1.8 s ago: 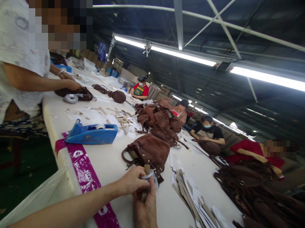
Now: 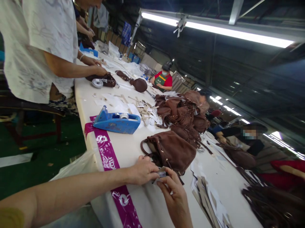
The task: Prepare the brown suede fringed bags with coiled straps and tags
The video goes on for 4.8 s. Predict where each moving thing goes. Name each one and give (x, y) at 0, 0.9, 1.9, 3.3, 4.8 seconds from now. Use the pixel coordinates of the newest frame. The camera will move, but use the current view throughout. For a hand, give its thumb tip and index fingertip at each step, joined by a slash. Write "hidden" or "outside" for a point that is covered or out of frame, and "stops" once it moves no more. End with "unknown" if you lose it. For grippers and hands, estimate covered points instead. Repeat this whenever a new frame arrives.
left hand: (160, 175)/(155, 181) (156, 184)/(153, 185) (154, 181)/(155, 183) (159, 182)/(155, 184) unknown
right hand: (159, 182)/(157, 185) (164, 174)/(163, 173) (158, 175)/(157, 180) (159, 188)/(157, 190) unknown

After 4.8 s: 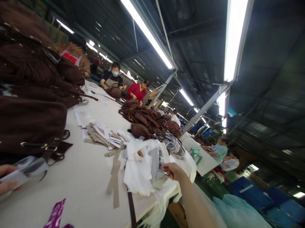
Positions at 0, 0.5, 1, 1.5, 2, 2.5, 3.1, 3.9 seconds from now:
coiled strap wrapped in plastic: hidden hidden (25, 173) (27, 173) (28, 177) (31, 179) (22, 188) (28, 182)
right hand: (161, 164)/(162, 166) (163, 182)/(162, 183) unknown

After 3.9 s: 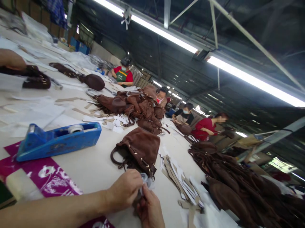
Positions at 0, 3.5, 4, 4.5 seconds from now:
coiled strap wrapped in plastic: (145, 182) (159, 177) stops
left hand: (139, 189)/(144, 192) outside outside outside

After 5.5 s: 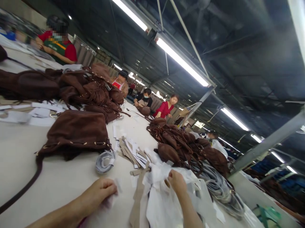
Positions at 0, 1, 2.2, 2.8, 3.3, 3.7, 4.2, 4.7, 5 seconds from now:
brown strap with metal buckle: (21, 192) (21, 192) outside hidden hidden hidden hidden hidden hidden
right hand: (172, 178)/(169, 178) (164, 176)/(160, 178) outside outside unknown

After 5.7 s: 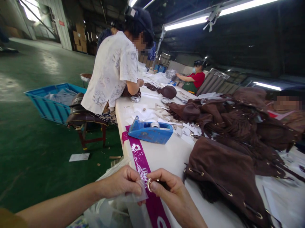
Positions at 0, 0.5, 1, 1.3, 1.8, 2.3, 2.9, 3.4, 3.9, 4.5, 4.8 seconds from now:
brown strap with metal buckle: (155, 185) (154, 187) (151, 188) (148, 190) (152, 191) (151, 193) (148, 206) (150, 219) outside outside outside
translucent plastic sleeve: (135, 195) (138, 195) (134, 199) (132, 197) (132, 201) (129, 206) (136, 214) (148, 221) outside outside outside
left hand: (141, 195)/(140, 196) (141, 197)/(143, 196) (145, 196)/(144, 200) (142, 195)/(140, 198) (143, 195)/(140, 192) (146, 193)/(145, 198) (150, 201)/(146, 205) (163, 215)/(162, 215) outside outside/(214, 223) outside
right hand: (149, 184)/(146, 183) (146, 185)/(147, 187) (147, 192)/(143, 192) (151, 192)/(144, 192) (152, 195)/(146, 193) (152, 199)/(144, 197) (155, 202)/(157, 197) (162, 200)/(160, 190) outside outside outside

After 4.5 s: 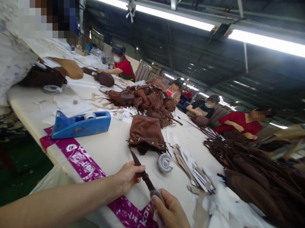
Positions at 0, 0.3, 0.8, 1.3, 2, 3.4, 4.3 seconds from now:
brown strap with metal buckle: (146, 178) (146, 180) (149, 179) (149, 177) (152, 175) (150, 171) (160, 179)
translucent plastic sleeve: (157, 203) (156, 205) (156, 197) (156, 196) (158, 194) (157, 191) (165, 198)
left hand: (149, 167)/(142, 166) (151, 172)/(145, 170) (155, 178)/(152, 176) (158, 177)/(152, 176) (154, 163)/(150, 163) (149, 150)/(144, 152) (164, 165)/(159, 166)
right hand: (150, 196)/(155, 207) (154, 189)/(149, 204) (154, 178)/(149, 177) (153, 186)/(155, 201) (156, 175)/(153, 187) (149, 160)/(148, 169) (160, 165)/(158, 162)

